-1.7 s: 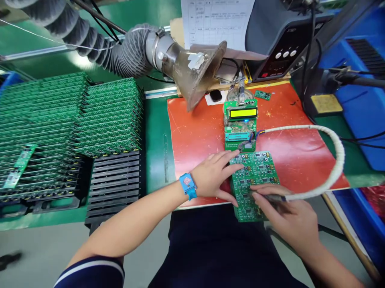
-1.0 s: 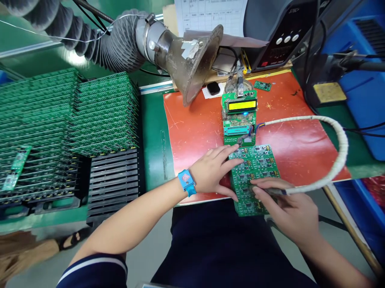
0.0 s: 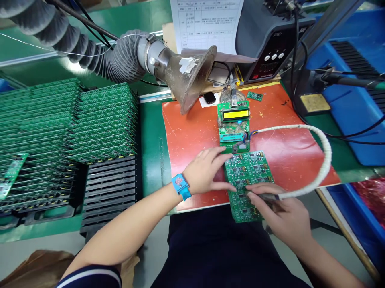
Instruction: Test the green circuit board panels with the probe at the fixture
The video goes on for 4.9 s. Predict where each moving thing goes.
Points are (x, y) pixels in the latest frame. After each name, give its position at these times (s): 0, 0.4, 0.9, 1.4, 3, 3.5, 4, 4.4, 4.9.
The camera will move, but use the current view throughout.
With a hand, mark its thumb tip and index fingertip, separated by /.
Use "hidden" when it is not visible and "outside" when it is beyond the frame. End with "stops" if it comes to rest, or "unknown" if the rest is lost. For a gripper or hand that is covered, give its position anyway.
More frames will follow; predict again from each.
test probe with white wrapped cable: (272, 197) (271, 197) (271, 196) (277, 185) hidden hidden hidden (265, 181) (265, 182)
left hand: (237, 195)/(231, 156) (234, 186)/(224, 156) (233, 185)/(225, 154) (233, 190)/(225, 155) unknown
right hand: (253, 195)/(252, 194) (253, 196)/(252, 194) (253, 195)/(252, 195) (255, 188)/(255, 182) unknown

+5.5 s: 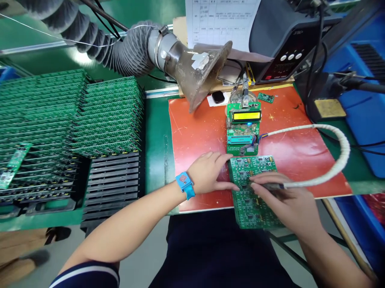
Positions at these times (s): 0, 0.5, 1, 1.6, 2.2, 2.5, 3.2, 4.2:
test probe with white wrapped cable: (276, 186) (273, 171) stops
right hand: (255, 186)/(255, 185) (254, 171)/(253, 168) stops

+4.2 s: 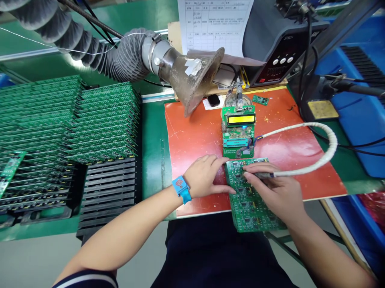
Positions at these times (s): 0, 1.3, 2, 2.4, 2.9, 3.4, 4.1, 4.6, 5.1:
test probe with white wrapped cable: (266, 174) (258, 160) (258, 159) (258, 159) (258, 160) (258, 159) (258, 159) (319, 164) (283, 157)
green circuit board panel: (253, 194) (253, 194) (253, 194) (253, 194) (253, 194) (253, 194) (255, 193) (245, 198) (190, 175)
left hand: (237, 197)/(229, 160) (237, 196)/(228, 160) (237, 197)/(229, 160) (236, 196)/(229, 160) (237, 196)/(229, 161) (240, 193)/(228, 160) (242, 192)/(229, 163) (225, 188)/(210, 162) (176, 174)/(165, 162)
right hand: (248, 173)/(248, 173) (243, 160)/(242, 161) (243, 159)/(242, 158) (244, 160)/(243, 159) (243, 160)/(243, 159) (243, 160)/(242, 159) (244, 160)/(243, 159) (291, 160)/(289, 156) (265, 157)/(264, 154)

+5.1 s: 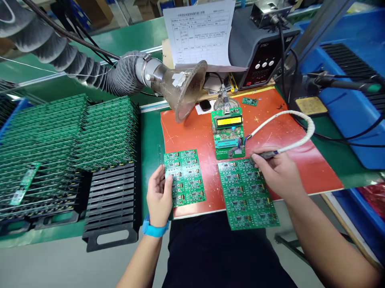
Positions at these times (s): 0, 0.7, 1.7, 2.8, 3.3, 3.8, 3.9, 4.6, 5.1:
test probe with white wrapped cable: (269, 154) (266, 155) (262, 157) (263, 156) (265, 157) (278, 169) (278, 169) (263, 170) (263, 166)
left hand: (171, 176)/(162, 166) (176, 178)/(173, 172) (242, 224)/(233, 191) (286, 242)/(273, 197) (241, 243)/(234, 210) (238, 234)/(235, 210) (238, 234)/(236, 210) (225, 215)/(234, 207) unknown
right hand: (253, 155)/(252, 153) (251, 157)/(251, 156) (249, 159)/(250, 156) (249, 160)/(249, 158) (249, 159)/(249, 159) (262, 171)/(262, 169) (260, 171)/(260, 168) (256, 170)/(253, 167) (255, 169)/(254, 166)

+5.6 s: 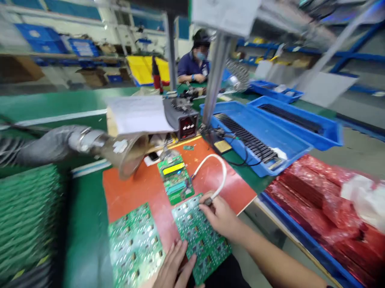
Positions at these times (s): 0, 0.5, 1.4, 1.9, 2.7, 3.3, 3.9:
test probe with white wrapped cable: (209, 201) (211, 201) (213, 200) (213, 201) (220, 208) stops
right hand: (203, 205)/(202, 203) (202, 206)/(202, 203) (203, 205)/(203, 203) (204, 206)/(203, 204) (209, 214)/(209, 212) stops

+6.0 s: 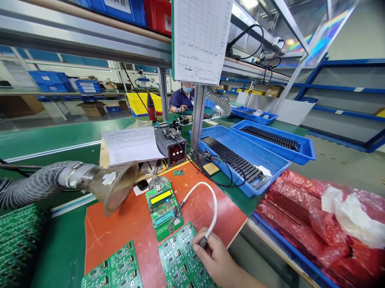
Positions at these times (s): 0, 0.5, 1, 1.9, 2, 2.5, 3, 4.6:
test probe with white wrapped cable: (203, 242) (204, 242) (205, 244) (217, 255) (218, 256) (214, 258) (214, 259) hidden
right hand: (195, 244)/(194, 248) (195, 245)/(194, 248) (197, 249)/(195, 251) (209, 264)/(205, 262) (209, 266)/(206, 262) (205, 267)/(201, 264) (206, 268)/(201, 265) unknown

